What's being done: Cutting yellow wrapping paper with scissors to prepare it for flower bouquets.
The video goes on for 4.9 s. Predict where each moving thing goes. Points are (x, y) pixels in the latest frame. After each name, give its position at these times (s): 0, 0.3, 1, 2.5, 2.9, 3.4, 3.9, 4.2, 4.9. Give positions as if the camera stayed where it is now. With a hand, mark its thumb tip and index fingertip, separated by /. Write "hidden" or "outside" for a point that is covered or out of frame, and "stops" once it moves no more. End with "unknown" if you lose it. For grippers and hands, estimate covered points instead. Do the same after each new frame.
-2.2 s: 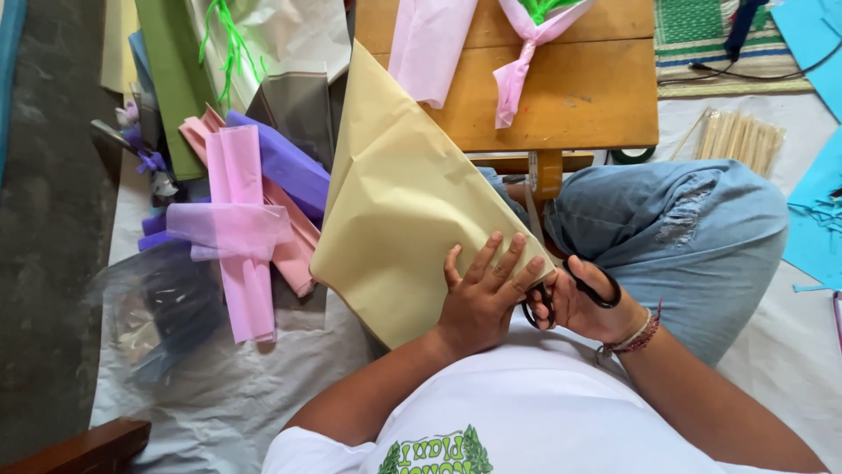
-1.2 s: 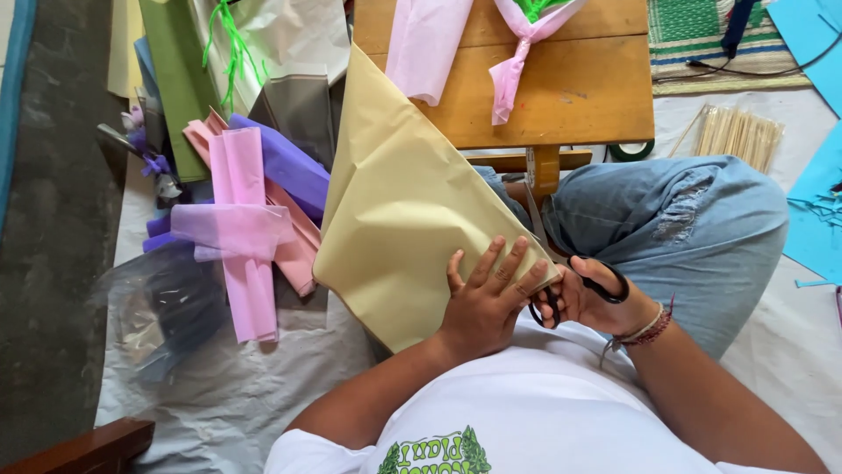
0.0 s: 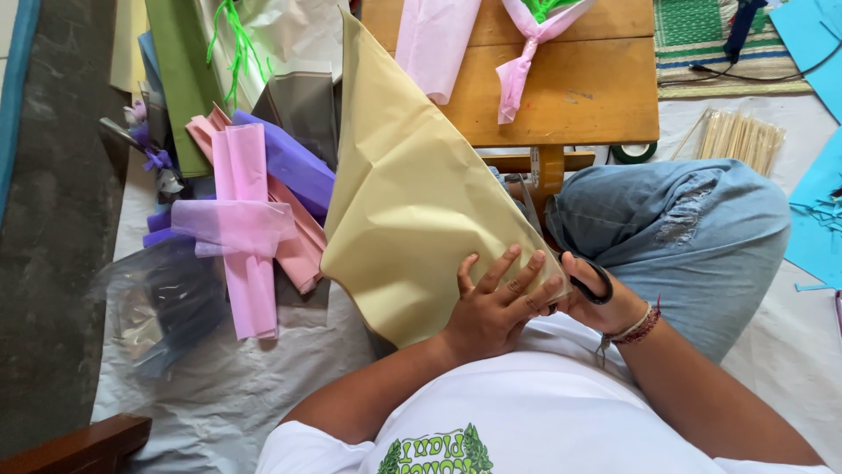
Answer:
left hand: (538, 308)/(562, 284) (539, 310)/(564, 286) (533, 307)/(558, 285) (529, 317)/(543, 288) (527, 315)/(542, 290) (524, 309)/(526, 297) (529, 312)/(525, 301) stops
right hand: (574, 248)/(550, 288) (580, 239)/(541, 269) (539, 301)/(562, 256) (568, 238)/(517, 259) (570, 238)/(519, 257) (564, 243)/(532, 267) (563, 245)/(537, 280) (561, 243)/(538, 286) (563, 244)/(528, 276)

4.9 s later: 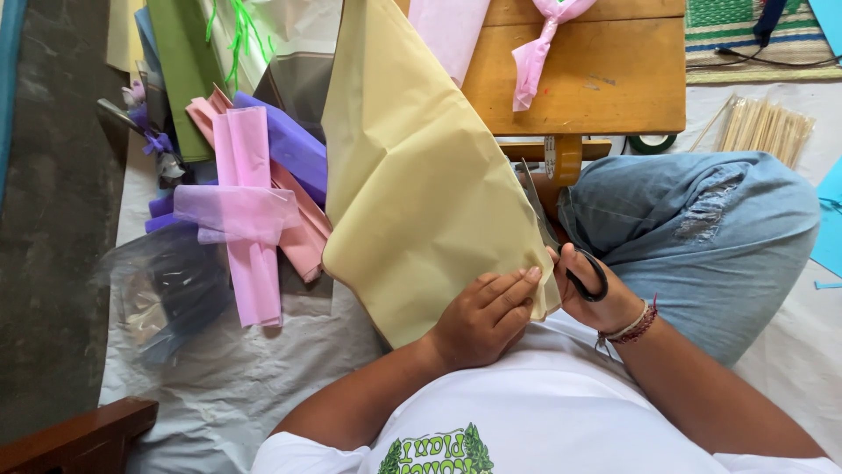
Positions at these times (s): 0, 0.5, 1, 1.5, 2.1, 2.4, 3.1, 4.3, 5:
left hand: (534, 311)/(531, 303) (527, 304)/(522, 301) (526, 309)/(535, 294) (534, 321)/(550, 301) (468, 160)/(442, 109) (486, 174)/(459, 120) (486, 176)/(457, 121) (486, 176)/(451, 121) (551, 251)/(505, 254)
right hand: (571, 239)/(534, 271) (577, 245)/(555, 276) (572, 231)/(551, 286) (577, 235)/(542, 262) (580, 244)/(544, 268) (587, 234)/(542, 266) (581, 227)/(555, 271) (590, 238)/(548, 258) (569, 268)/(556, 286)

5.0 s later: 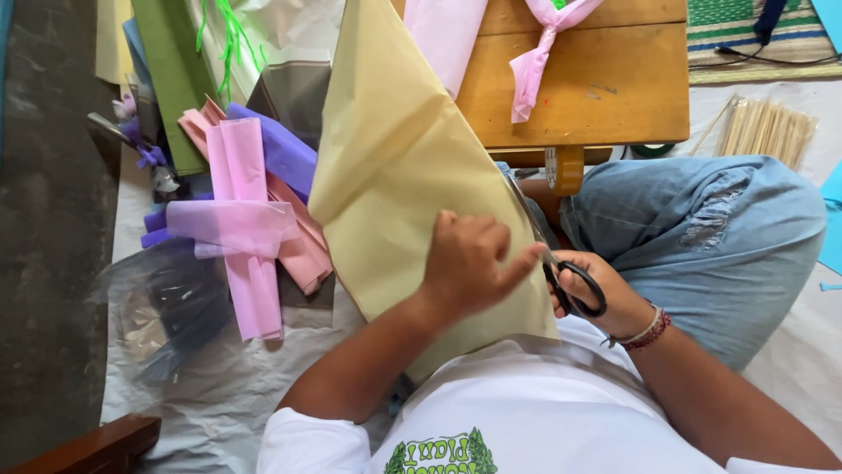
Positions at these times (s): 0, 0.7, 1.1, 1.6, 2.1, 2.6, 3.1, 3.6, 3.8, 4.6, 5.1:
yellow wrapping paper sheet: (421, 195) (424, 189) (423, 185) (420, 175) (422, 165) (421, 174) (420, 170) (429, 158) (433, 158) (446, 160) (449, 160)
black-handled scissors: (549, 254) (566, 240) (579, 243) (586, 246) (575, 254) (558, 254) (556, 251) (557, 250) (558, 252) (564, 253) (568, 246)
left hand: (542, 255)/(498, 259) (525, 267)/(557, 245) (526, 270)/(577, 242) (537, 273)/(551, 251) (546, 287)/(558, 258) (515, 306)/(525, 284) (506, 323)/(523, 279) (522, 337)/(516, 338) (521, 333)/(518, 335) (523, 338)/(524, 333) (522, 346)/(520, 344)
right hand: (562, 271)/(551, 288) (595, 241)/(576, 273) (619, 236)/(589, 278) (630, 248)/(597, 283) (605, 258)/(569, 291) (591, 252)/(542, 288) (582, 256)/(548, 285) (593, 256)/(548, 281) (587, 264)/(553, 278) (585, 267)/(539, 273) (593, 262)/(548, 270)

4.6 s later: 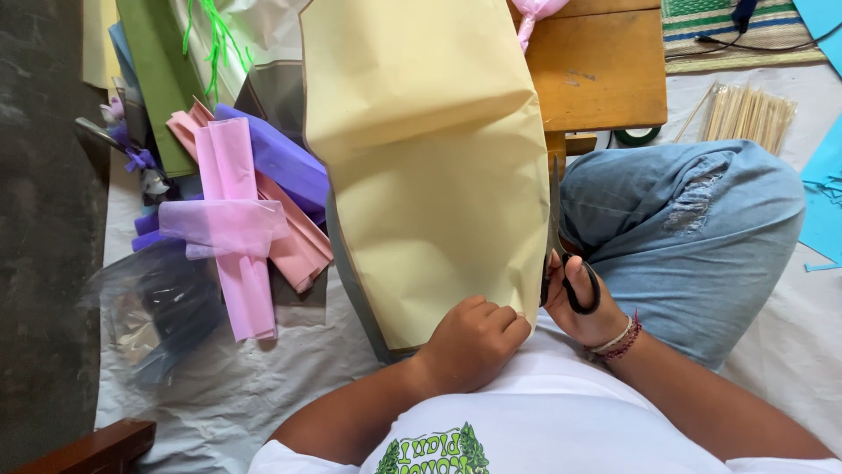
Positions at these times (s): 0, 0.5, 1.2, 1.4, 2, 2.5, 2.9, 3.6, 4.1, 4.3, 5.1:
yellow wrapping paper sheet: (433, 155) (436, 155) (433, 154) (435, 155) (439, 155) (446, 158) (446, 158) (451, 157) (433, 148) (408, 173) (407, 183)
black-handled scissors: (555, 245) (559, 238) (557, 225) (560, 218) (561, 202) (567, 188) (566, 182) (574, 161) (553, 164) (525, 183) (519, 204)
left hand: (516, 332)/(516, 327) (515, 339)/(513, 338) (519, 346)/(515, 344) (520, 347)/(515, 346) (520, 352)/(518, 347) (521, 356)/(520, 349) (522, 357)/(518, 352) (523, 360)/(519, 354) (441, 363)/(434, 360) (408, 428)/(416, 401) (314, 152)/(316, 155)
right hand: (576, 259)/(530, 266) (584, 254)/(540, 262) (585, 240)/(538, 249) (588, 236)/(532, 243) (590, 220)/(533, 226) (597, 206)/(535, 209) (597, 196)/(536, 203) (557, 204)/(547, 172) (592, 162)/(507, 182) (560, 181)/(472, 193) (559, 197)/(484, 214)

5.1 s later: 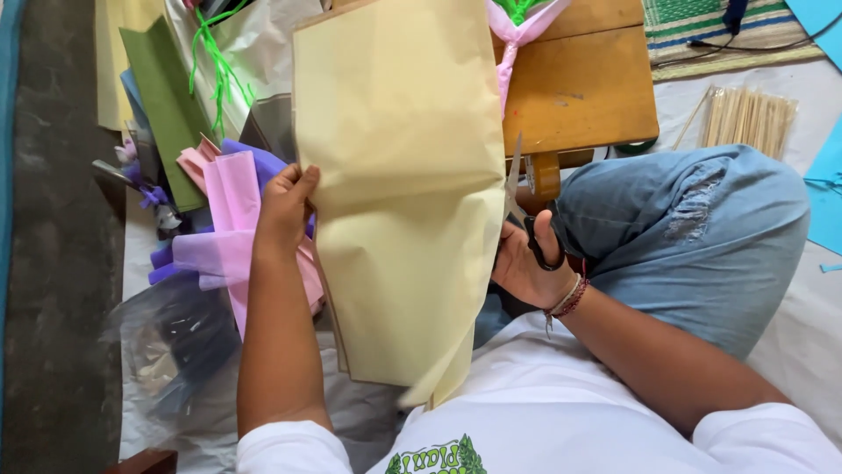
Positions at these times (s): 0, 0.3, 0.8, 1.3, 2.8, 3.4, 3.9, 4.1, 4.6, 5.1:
yellow wrapping paper sheet: (405, 194) (387, 194) (393, 193) (383, 192) (373, 189) (373, 189) (365, 185) (363, 185) (366, 181) (384, 180)
black-handled scissors: (514, 212) (502, 218) (497, 220) (488, 224) (501, 237) (488, 246) (454, 230) (452, 222) (451, 225) (464, 208)
left hand: (312, 168)/(315, 171) (289, 166)/(287, 169) (326, 170)/(289, 150) (458, 227)/(446, 230) (442, 216)/(443, 229) (435, 213)/(434, 225) (438, 216)/(434, 226) (437, 215)/(431, 226) (435, 223)/(429, 237) (451, 232)/(443, 243)
right hand: (554, 203)/(480, 224) (543, 211)/(465, 237) (524, 219)/(470, 238) (518, 221)/(484, 253) (526, 240)/(504, 282) (508, 247)/(486, 289) (469, 241)/(439, 269) (468, 229)/(429, 264) (457, 261)/(434, 258) (488, 221)/(464, 240)

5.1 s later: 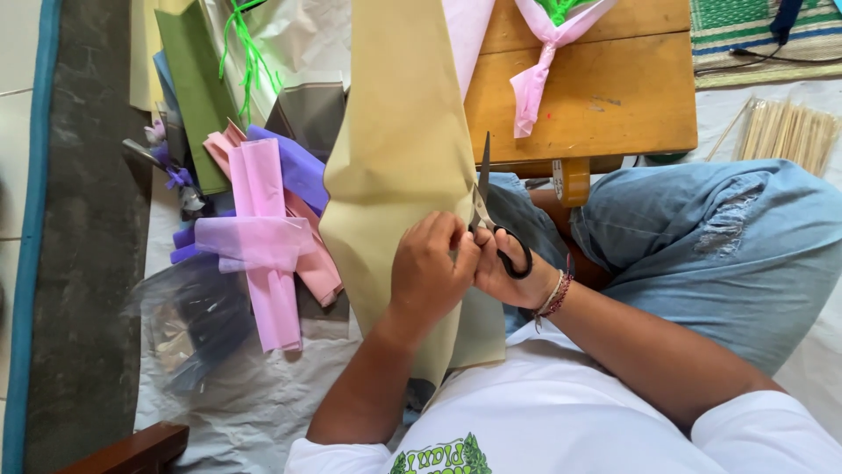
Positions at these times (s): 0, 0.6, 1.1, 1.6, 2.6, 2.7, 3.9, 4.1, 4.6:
black-handled scissors: (482, 213) (501, 218) (510, 215) (511, 216) (511, 214) (511, 211) (507, 200) (508, 197) (512, 219)
left hand: (469, 236)/(461, 246) (451, 214)/(435, 218) (316, 162)/(320, 167) (304, 159)/(312, 162) (308, 165)/(303, 157) (307, 167)/(303, 157) (304, 165)/(303, 161) (305, 165)/(305, 162) (319, 150)/(280, 131)
right hand: (505, 227)/(480, 245) (521, 222)/(480, 234) (546, 218)/(480, 241) (541, 225)/(479, 239) (540, 227)/(477, 231) (541, 223)/(480, 235) (541, 201)/(478, 220) (539, 205)/(490, 221) (532, 229)/(491, 246)

